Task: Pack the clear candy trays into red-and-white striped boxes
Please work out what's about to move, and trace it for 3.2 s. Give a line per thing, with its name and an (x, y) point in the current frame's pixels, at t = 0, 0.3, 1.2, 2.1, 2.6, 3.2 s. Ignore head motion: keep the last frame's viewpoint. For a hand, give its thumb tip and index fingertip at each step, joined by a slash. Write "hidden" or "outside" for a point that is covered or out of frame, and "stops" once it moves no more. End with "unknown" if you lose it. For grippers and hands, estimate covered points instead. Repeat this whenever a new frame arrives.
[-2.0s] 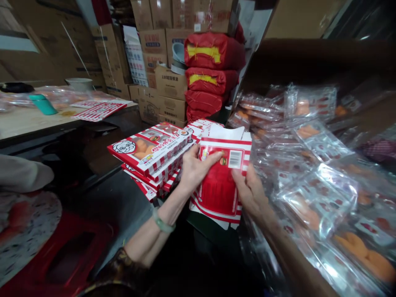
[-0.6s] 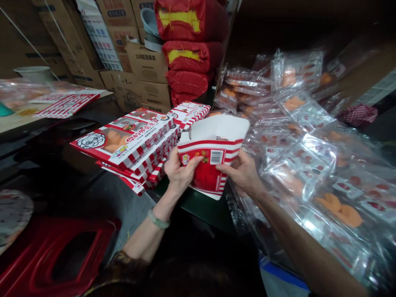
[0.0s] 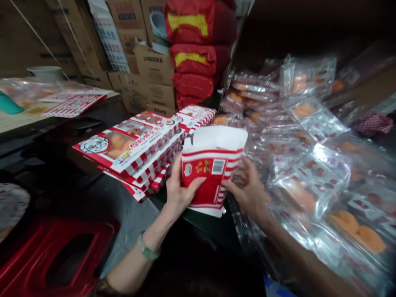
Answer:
red-and-white striped box: (210, 172) (209, 173) (205, 183) (202, 186) (204, 189) (209, 176)
left hand: (203, 176)/(181, 153) (203, 185)/(178, 161) (185, 175)/(183, 166) (186, 160)/(175, 156) (179, 151)/(184, 154) (200, 146)/(199, 141)
right hand: (222, 178)/(237, 155) (225, 172)/(242, 149) (232, 176)/(231, 170) (233, 172)/(225, 166) (226, 174)/(220, 159) (230, 157)/(223, 149)

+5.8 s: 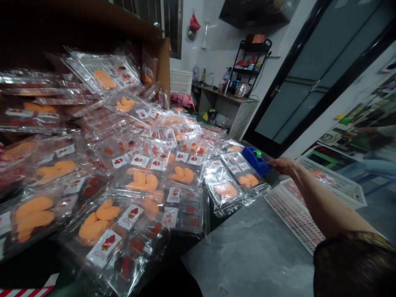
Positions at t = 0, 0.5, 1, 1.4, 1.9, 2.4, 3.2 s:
right hand: (268, 157)/(267, 160) (269, 165)/(268, 166) (191, 174)/(194, 173) unknown

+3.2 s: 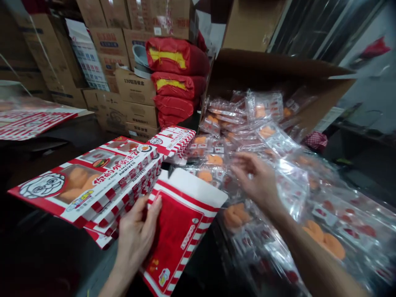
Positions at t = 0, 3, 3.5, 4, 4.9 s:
red-and-white striped box: (178, 229) outside (217, 282) (232, 268) (229, 248)
clear candy tray with orange gummies: hidden hidden hidden (320, 166) (185, 162)
left hand: (162, 202)/(162, 204) outside outside (199, 248)/(198, 234) (190, 191)/(199, 187)

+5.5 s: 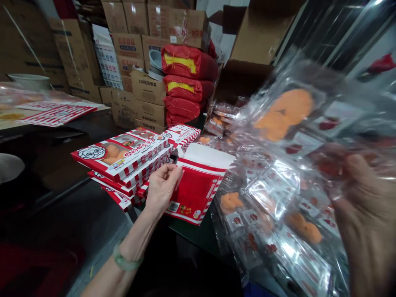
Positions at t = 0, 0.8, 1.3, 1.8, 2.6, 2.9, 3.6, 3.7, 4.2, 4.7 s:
red-and-white striped box: (197, 186) (205, 192) (199, 193) (196, 201) (196, 195) (199, 191) (205, 190) (203, 191) stops
clear candy tray with orange gummies: (306, 128) hidden hidden hidden (199, 178) (200, 169) (208, 173) (206, 175) (205, 173) (203, 177)
left hand: (183, 167)/(179, 172) (193, 178)/(189, 164) (188, 178)/(189, 170) (191, 189)/(179, 168) (192, 184)/(186, 168) (192, 174)/(190, 165) (189, 179)/(187, 167) (187, 180)/(186, 169) (188, 173)/(194, 167) (188, 172)/(195, 173)

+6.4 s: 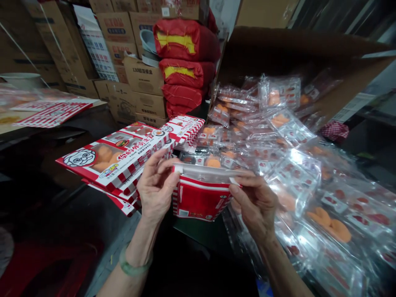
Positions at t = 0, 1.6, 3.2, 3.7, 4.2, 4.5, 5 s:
red-and-white striped box: (203, 195) (204, 197) hidden hidden (210, 187) (208, 179) (206, 182)
left hand: (177, 172)/(169, 156) (190, 194)/(194, 175) unknown
right hand: (231, 187)/(236, 184) (238, 198)/(229, 185) outside unknown

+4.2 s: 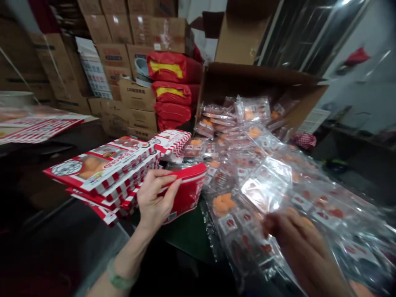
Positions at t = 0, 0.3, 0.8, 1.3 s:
red-and-white striped box: (184, 190) (181, 182) (181, 185) (174, 192)
left hand: (176, 180)/(175, 179) (178, 184)/(178, 183) (180, 194)/(183, 189) (128, 192)/(120, 189)

